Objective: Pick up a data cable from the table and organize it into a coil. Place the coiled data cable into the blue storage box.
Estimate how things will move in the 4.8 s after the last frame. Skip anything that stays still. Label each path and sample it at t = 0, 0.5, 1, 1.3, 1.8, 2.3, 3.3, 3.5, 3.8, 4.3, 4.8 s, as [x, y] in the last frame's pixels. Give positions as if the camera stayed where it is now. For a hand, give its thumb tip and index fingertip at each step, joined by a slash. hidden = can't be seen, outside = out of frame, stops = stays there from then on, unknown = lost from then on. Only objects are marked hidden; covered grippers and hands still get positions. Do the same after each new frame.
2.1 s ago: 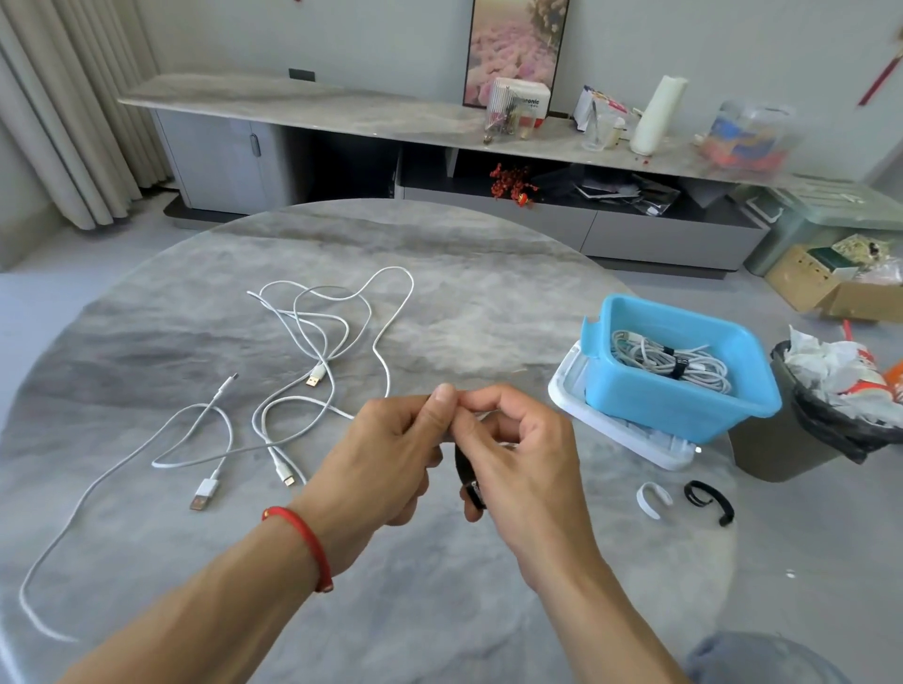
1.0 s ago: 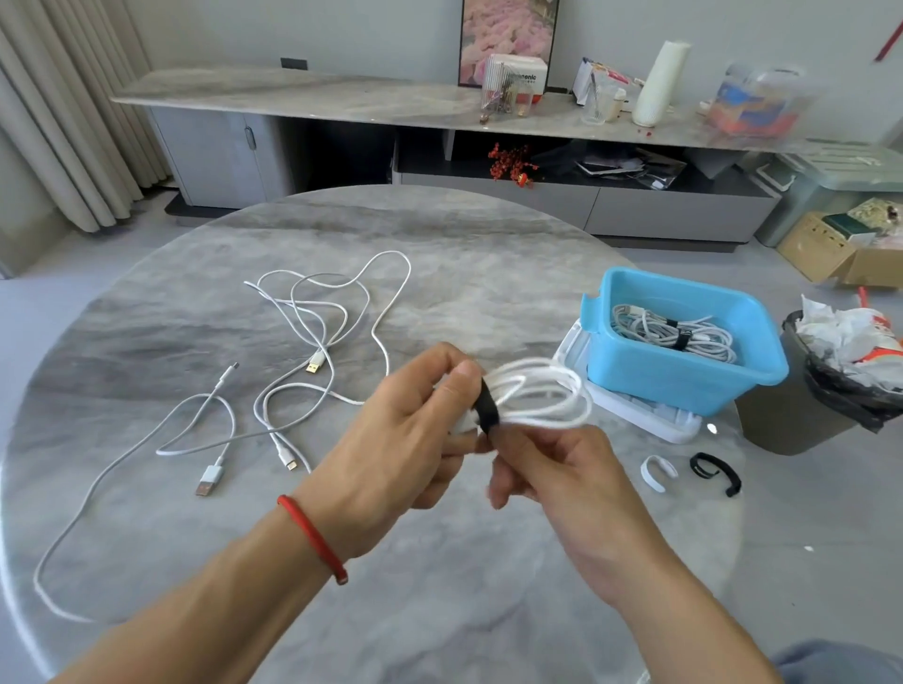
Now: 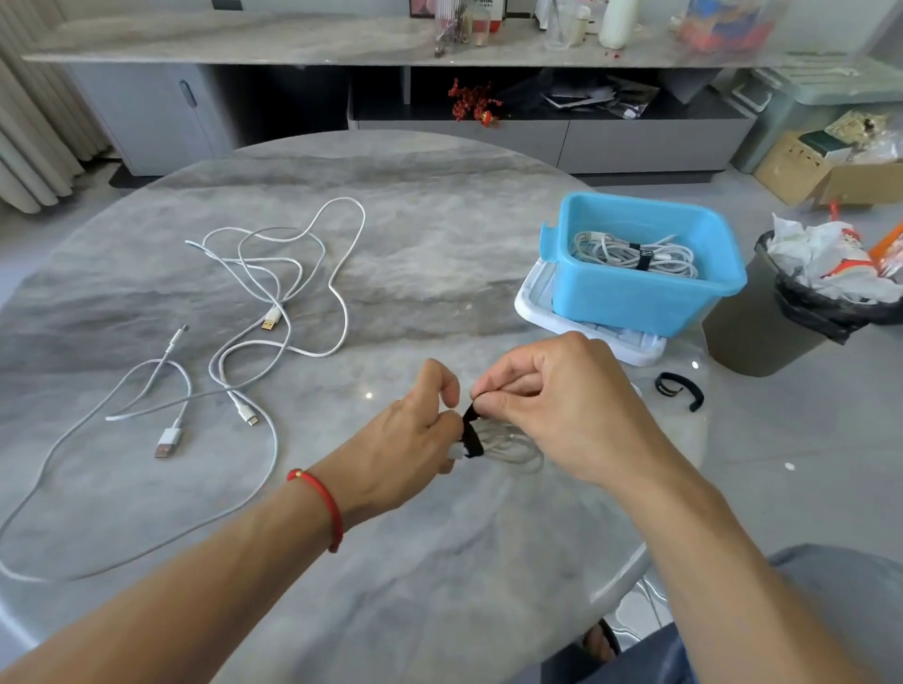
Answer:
coiled white data cable: [497, 440] [464, 398] [582, 353] [689, 228] [669, 254] [662, 238] [618, 257] stops
black velcro cable tie: [471, 433] [456, 382] [559, 350] [680, 232] [649, 259] [666, 249] [634, 262] stops
long white data cable: [141, 437] [141, 437] [141, 437] [141, 437] [141, 437] [141, 437] [214, 401] [226, 394] [264, 330] [288, 288] [300, 333]
left hand: [449, 419]/[451, 418] [434, 389]/[434, 375] [552, 331]/[543, 349] [655, 230]/[645, 224] [617, 240]/[631, 244] [574, 243]/[609, 241] [216, 386]/[217, 395] [293, 354]/[299, 357] [303, 313]/[301, 345] [274, 302]/[288, 329] [328, 365]/[350, 346]
right hand: [475, 399]/[477, 397] [465, 393]/[467, 401] [551, 361]/[561, 337] [671, 254]/[672, 218] [707, 254]/[669, 255] [682, 238]/[667, 252] [326, 399]/[331, 389] [297, 390]/[288, 338] [349, 311]/[366, 340] [414, 244]/[407, 278] [317, 345]/[350, 372]

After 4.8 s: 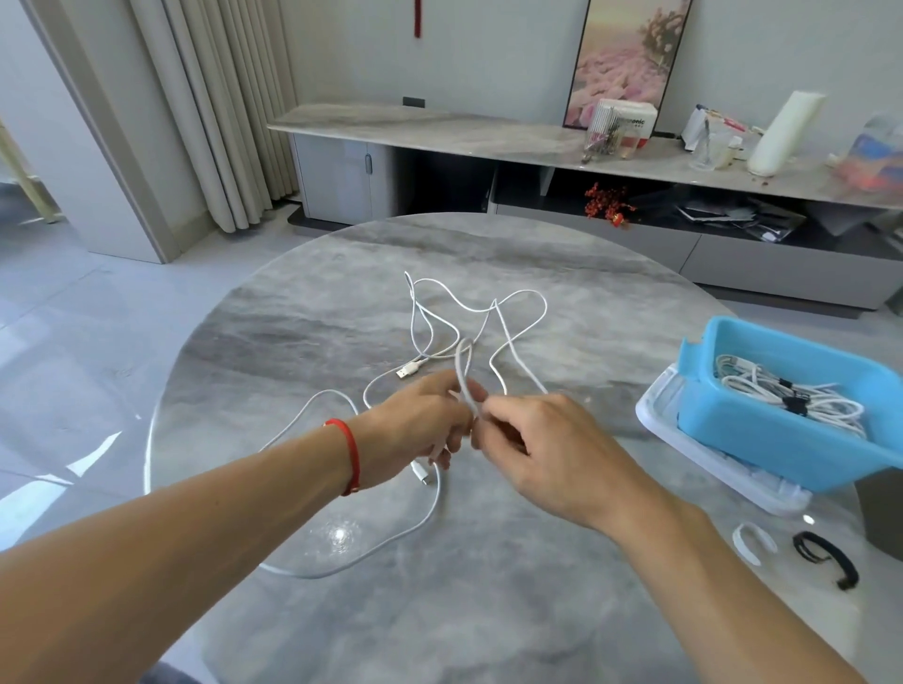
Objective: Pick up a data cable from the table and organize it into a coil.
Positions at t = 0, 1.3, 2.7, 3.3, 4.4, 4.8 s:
long white data cable: [470, 402] [537, 371] [513, 399] [500, 461] [498, 500] [524, 477]
white data cable with gold plugs: [459, 360] [449, 409] [434, 426] [427, 430] [429, 436] [442, 435]
left hand: [467, 429]/[486, 416] [472, 333]/[468, 352] [447, 351]/[448, 353] [466, 348]/[458, 352] [467, 362]/[455, 359] [433, 362]/[429, 354]
right hand: [475, 414]/[495, 444] [601, 312]/[619, 350] [531, 330]/[527, 358] [440, 389]/[471, 401] [499, 385]/[515, 369] [584, 299]/[580, 330]

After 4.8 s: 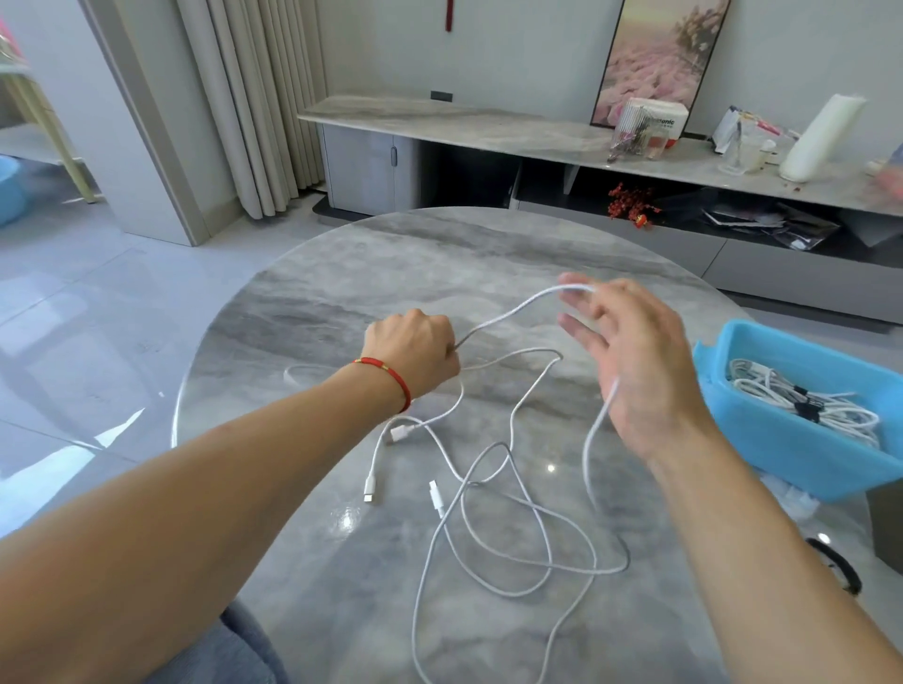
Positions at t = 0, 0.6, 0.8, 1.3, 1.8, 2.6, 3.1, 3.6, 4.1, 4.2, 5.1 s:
long white data cable: [529, 465] [515, 478] [515, 473] [561, 445] [510, 472] [524, 438] [523, 440] [500, 432] [501, 415] [504, 415] [526, 383]
white data cable with gold plugs: [451, 416] [455, 421] [458, 423] [482, 402] [495, 421] stops
left hand: [447, 348]/[443, 341] [490, 339]/[480, 338] [500, 334]/[484, 338] [454, 337]/[427, 361] [505, 311]/[472, 326] [515, 311]/[537, 324] [518, 332]/[542, 350] [471, 256]/[467, 310] [518, 335]/[513, 396] [523, 340]/[515, 399] [527, 310]/[511, 368]
right hand: [597, 292]/[590, 321] [502, 362]/[514, 381] [505, 359]/[497, 382] [607, 311]/[619, 351] [494, 368]/[526, 364] [550, 307]/[522, 340] [517, 337]/[555, 375] [507, 393]/[512, 411] [476, 390]/[495, 393] [478, 391]/[506, 394] [563, 330]/[559, 337]

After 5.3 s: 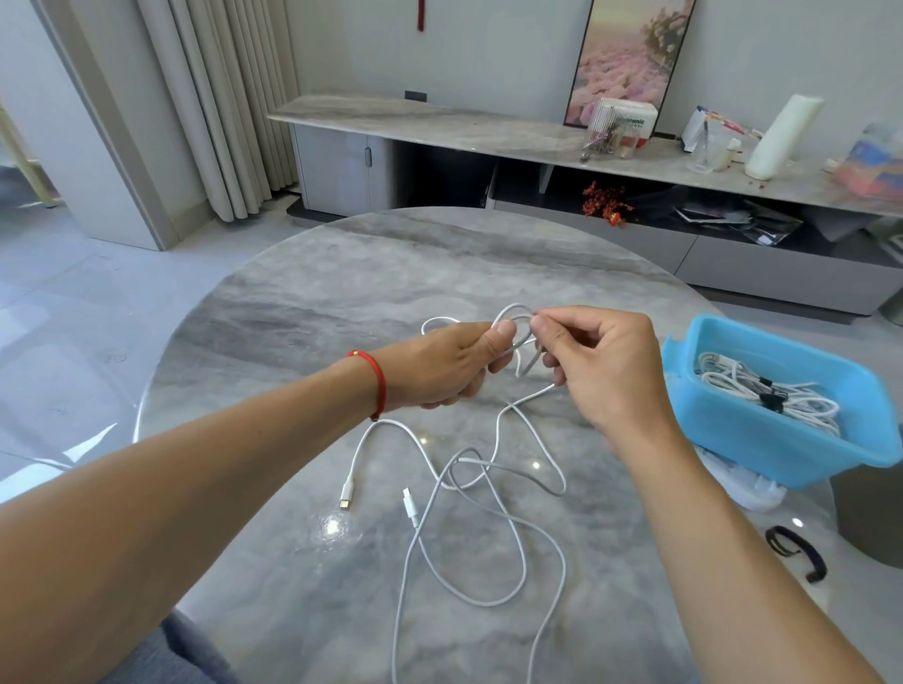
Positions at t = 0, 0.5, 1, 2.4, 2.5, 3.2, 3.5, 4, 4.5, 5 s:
long white data cable: [505, 374] [511, 366] [508, 367] [470, 393] [470, 395] [487, 377] [494, 370] [494, 362] stops
left hand: [513, 317]/[492, 369] [525, 313]/[526, 369] [524, 329]/[494, 374] [489, 317]/[493, 368] [497, 329]/[504, 378] [488, 329]/[469, 372] [513, 349]/[470, 383] [513, 330]/[496, 362] [522, 328]/[509, 365] [521, 349]/[491, 373]
right hand: [536, 318]/[529, 318] [548, 299]/[541, 302] [545, 305]/[530, 308] [457, 389]/[465, 396] [455, 391]/[475, 385] [525, 362]/[529, 361] [537, 344]/[537, 352] [538, 320]/[533, 324] [537, 310]/[538, 299] [535, 323]/[522, 339]

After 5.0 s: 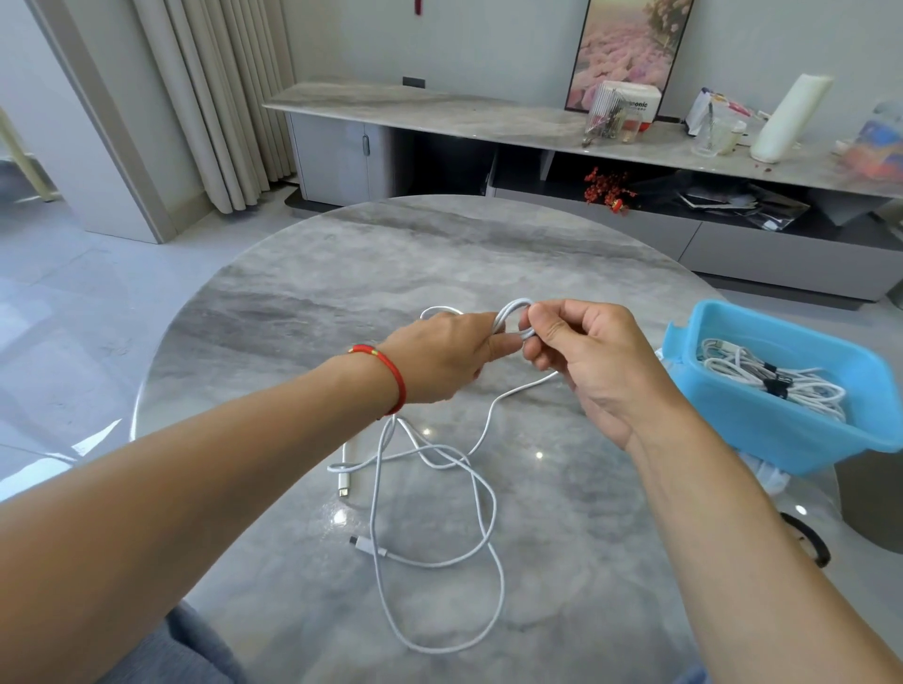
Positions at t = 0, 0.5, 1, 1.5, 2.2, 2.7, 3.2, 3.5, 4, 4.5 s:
long white data cable: [494, 346] [487, 343] [502, 348] [417, 299] [463, 372] [499, 360] [475, 341] [491, 348] [499, 352] [497, 342]
left hand: [519, 335]/[488, 360] [486, 332]/[461, 340] [522, 335]/[513, 364] [423, 256]/[431, 275] [481, 360]/[494, 380] [531, 347]/[487, 405] [478, 331]/[442, 354] [508, 327]/[485, 370] [522, 328]/[520, 387] [517, 331]/[486, 375]
right hand: [532, 309]/[519, 326] [519, 312]/[507, 328] [547, 295]/[534, 314] [426, 383]/[416, 393] [466, 347]/[483, 365] [507, 370]/[512, 362] [519, 370]/[522, 377] [536, 325]/[533, 334] [541, 306]/[531, 299] [522, 321]/[509, 333]

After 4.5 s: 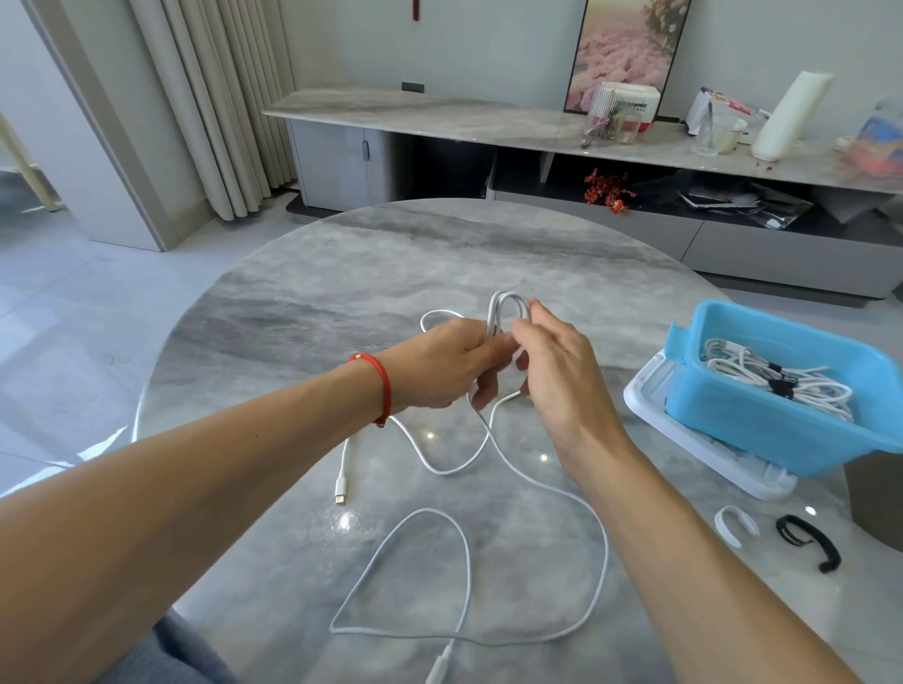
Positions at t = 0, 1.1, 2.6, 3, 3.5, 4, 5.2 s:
long white data cable: [497, 346] [426, 300] [486, 353] [487, 357] [494, 352] [501, 347] [456, 364]
left hand: [516, 334]/[486, 378] [448, 258]/[453, 280] [509, 334]/[468, 378] [498, 351]/[444, 384] [505, 337]/[481, 381] [523, 338]/[482, 381] [489, 329]/[479, 372]
right hand: [521, 324]/[508, 336] [447, 357]/[425, 388] [499, 366]/[537, 380] [519, 361]/[525, 366] [538, 323]/[534, 330] [538, 308]/[541, 315] [449, 384]/[458, 385]

